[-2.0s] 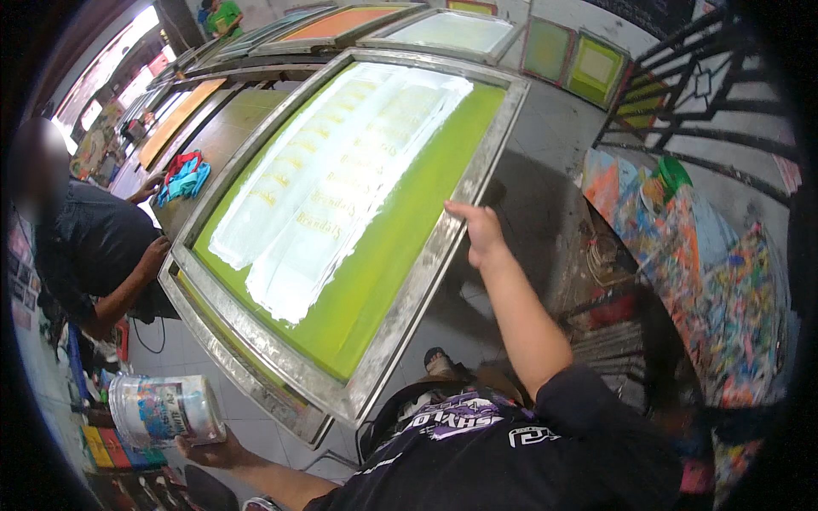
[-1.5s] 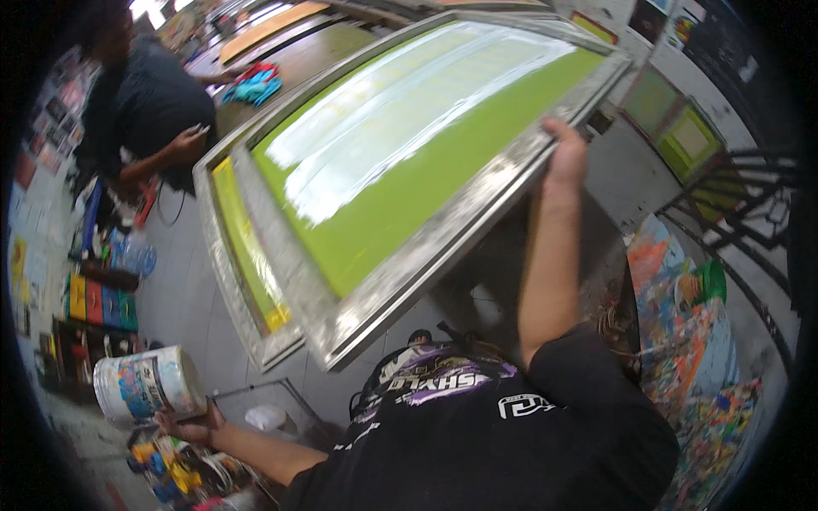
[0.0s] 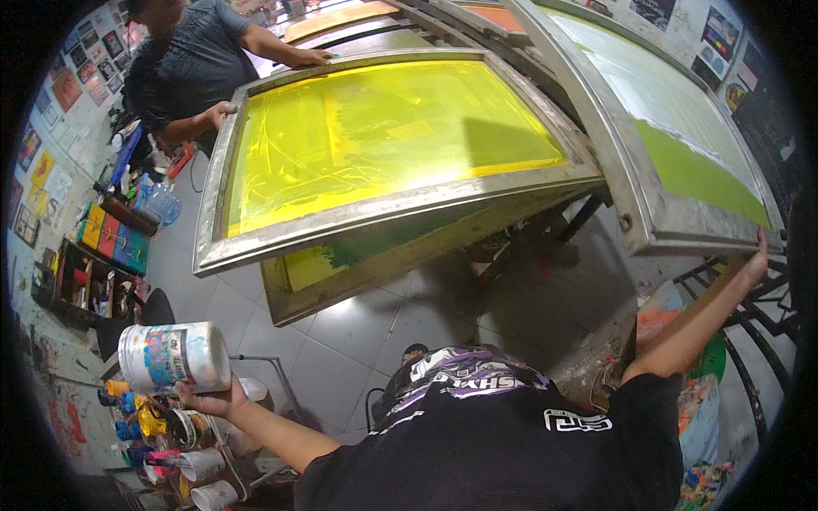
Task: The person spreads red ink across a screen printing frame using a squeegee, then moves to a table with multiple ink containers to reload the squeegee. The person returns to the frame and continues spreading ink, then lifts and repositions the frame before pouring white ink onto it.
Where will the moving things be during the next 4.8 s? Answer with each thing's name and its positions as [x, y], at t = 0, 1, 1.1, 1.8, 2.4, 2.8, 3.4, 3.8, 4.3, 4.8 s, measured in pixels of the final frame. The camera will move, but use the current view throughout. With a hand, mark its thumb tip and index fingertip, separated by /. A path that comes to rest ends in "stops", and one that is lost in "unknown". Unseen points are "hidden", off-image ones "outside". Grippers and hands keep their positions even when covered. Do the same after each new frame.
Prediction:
white ink bucket with colorful label: [174, 358] [175, 360] [174, 362] [164, 354] [232, 259] [259, 266] [250, 269] [241, 271] [234, 268] hidden
green screen printing frame with white ink: [652, 121] [572, 136] [561, 137] [511, 155] [510, 149] [507, 145] [508, 155] stops
left hand: [177, 380]/[172, 359] [175, 382]/[172, 364] [175, 382]/[171, 365] [165, 377]/[167, 356] [267, 284]/[238, 272] [299, 284]/[257, 272] [293, 290]/[243, 277] [288, 292]/[229, 287] [299, 370]/[246, 381] [335, 467]/[349, 470]
right hand: [762, 228]/[753, 229] [698, 206]/[693, 198] [688, 203]/[682, 194] [603, 206]/[596, 195] [595, 209]/[589, 200] [608, 206]/[594, 201] [624, 247]/[606, 240] [615, 266]/[604, 262] [528, 284]/[523, 284] [395, 336]/[394, 337]

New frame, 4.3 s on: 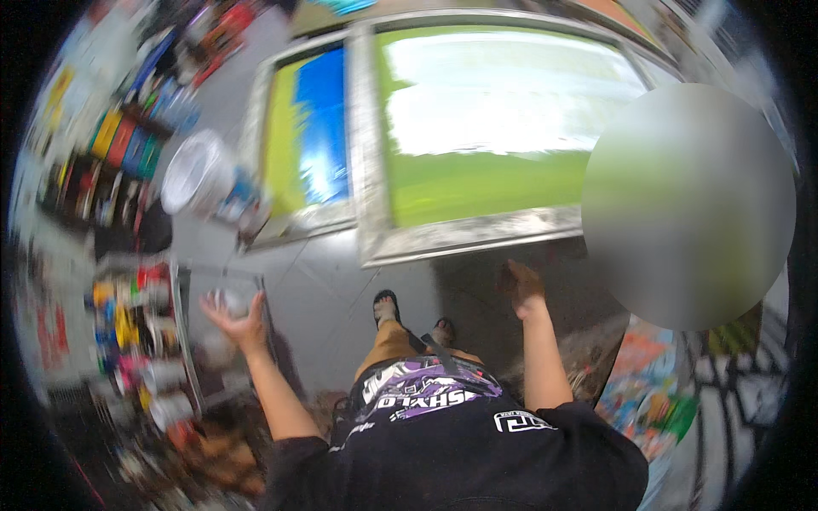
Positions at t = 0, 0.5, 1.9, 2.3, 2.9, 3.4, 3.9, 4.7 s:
long red-stained spatula with dark handle: hidden hidden [121, 251] [121, 251] [132, 248] [140, 248] [133, 240] [134, 236]
left hand: [254, 293]/[204, 294] [278, 394]/[292, 399] [248, 414]/[264, 417] [259, 403]/[278, 409] [242, 331]/[265, 339] [187, 271]/[197, 275] [165, 275]/[162, 252] [165, 281]/[159, 271]
right hand: [511, 267]/[506, 265] [355, 280]/[358, 280] [120, 264]/[123, 263] [124, 246]/[127, 242] [138, 228]/[131, 237] [141, 230]/[142, 236] [133, 230]/[136, 224] [137, 208]/[137, 208]

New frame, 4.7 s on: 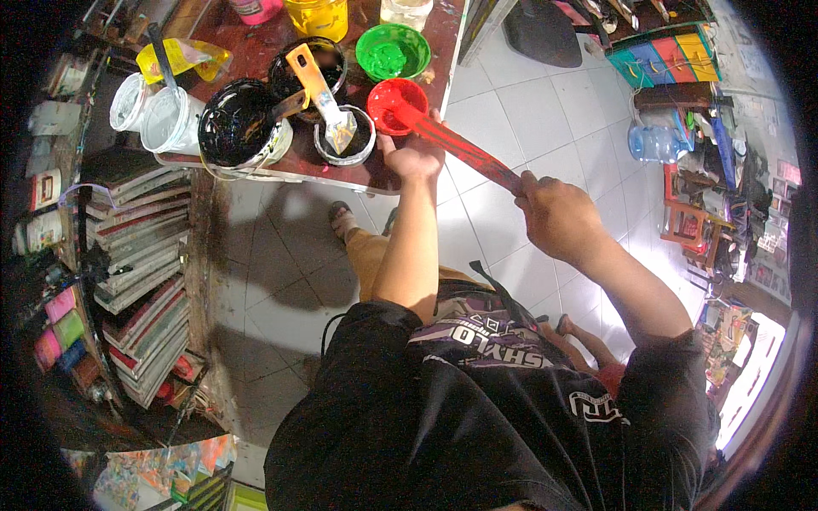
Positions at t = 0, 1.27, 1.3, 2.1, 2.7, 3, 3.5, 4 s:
long red-stained spatula with dark handle: [477, 157] [480, 166] [477, 165] [479, 175] [496, 181] [479, 140] [404, 86] [399, 98]
left hand: [377, 130]/[409, 108] [385, 153]/[428, 147] [385, 152]/[427, 146] [378, 141]/[411, 120] [380, 145]/[411, 123] [385, 146]/[419, 130] [382, 149]/[408, 140] [373, 144]/[412, 133]
right hand: [527, 202]/[532, 191] [527, 185]/[517, 204] [523, 185]/[513, 203] [518, 200]/[525, 223] [548, 205]/[552, 228] [525, 177]/[521, 199] [445, 124]/[443, 148] [445, 134]/[443, 153]

